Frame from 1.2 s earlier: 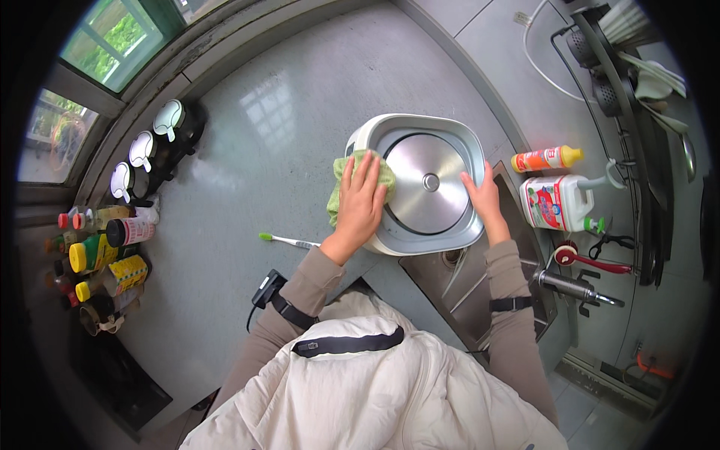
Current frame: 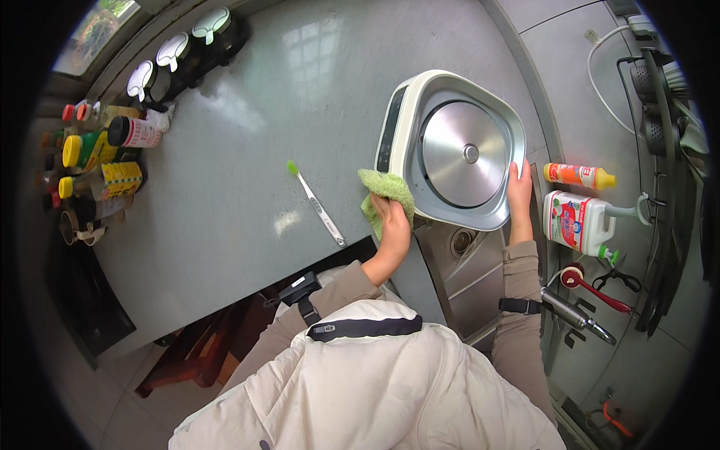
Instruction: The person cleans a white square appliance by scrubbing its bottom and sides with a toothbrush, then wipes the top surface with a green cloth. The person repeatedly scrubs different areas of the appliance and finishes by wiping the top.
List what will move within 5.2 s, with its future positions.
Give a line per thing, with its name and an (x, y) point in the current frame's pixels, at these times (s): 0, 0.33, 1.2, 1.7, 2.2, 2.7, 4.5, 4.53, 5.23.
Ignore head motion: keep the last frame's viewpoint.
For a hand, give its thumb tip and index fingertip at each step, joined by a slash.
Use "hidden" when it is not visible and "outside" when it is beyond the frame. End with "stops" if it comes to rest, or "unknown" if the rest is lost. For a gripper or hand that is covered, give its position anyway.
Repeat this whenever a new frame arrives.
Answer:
white square appliance: (452, 151) (450, 142) (444, 138) (440, 136) (436, 133) (422, 123) (465, 190) (463, 195) (462, 209)
green cloth: (385, 197) (458, 221) (360, 179) (457, 220) (490, 198) (484, 205) (559, 179) (560, 174) (527, 199)
left hand: (394, 199)/(377, 183) (433, 212)/(444, 204) (399, 133)/(382, 82) (391, 131)/(382, 83) (389, 133)/(388, 95) (382, 123)/(378, 91) (375, 202)/(400, 121) (375, 205)/(401, 126) (355, 214)/(367, 141)
right hand: (513, 162)/(521, 155) (510, 158)/(520, 153) (365, 186)/(367, 188) (477, 221)/(476, 216) (499, 199)/(503, 183) (492, 210)/(498, 190) (579, 176)/(578, 143) (578, 179)/(580, 146) (506, 220)/(516, 179)

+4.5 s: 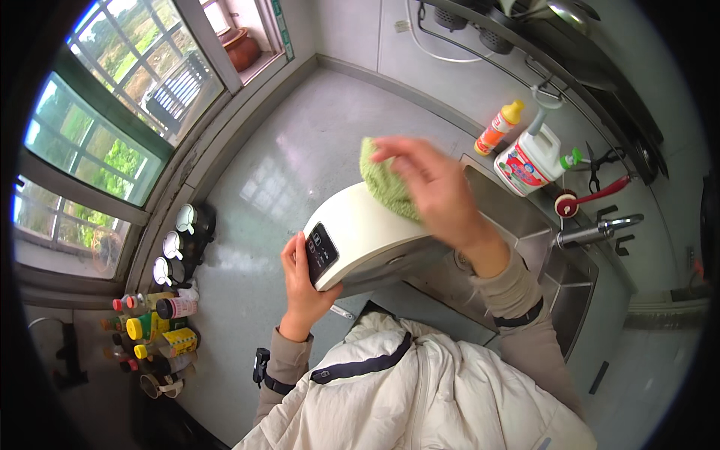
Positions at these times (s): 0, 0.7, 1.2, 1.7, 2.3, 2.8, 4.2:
white square appliance: (377, 236) (397, 242) (372, 247) (361, 257) (336, 230) (343, 230) (350, 233)
green cloth: (386, 182) (388, 212) (403, 224) (417, 234) (431, 175) (430, 187) hidden
white toothbrush with green head: (338, 309) (338, 309) (338, 309) (338, 309) (338, 309) (316, 298) (405, 232)
left hand: (332, 278)/(300, 230) (328, 291)/(293, 248) (317, 295)/(278, 257) (325, 292)/(283, 257) (291, 276)/(262, 251) (307, 268)/(284, 248) (319, 280)/(280, 238)
right hand: (391, 175)/(373, 158) (358, 242)/(349, 217) (435, 219)/(428, 216) (411, 256)/(415, 247) (434, 176)/(436, 170) (325, 311)/(327, 293) (399, 259)/(409, 264)

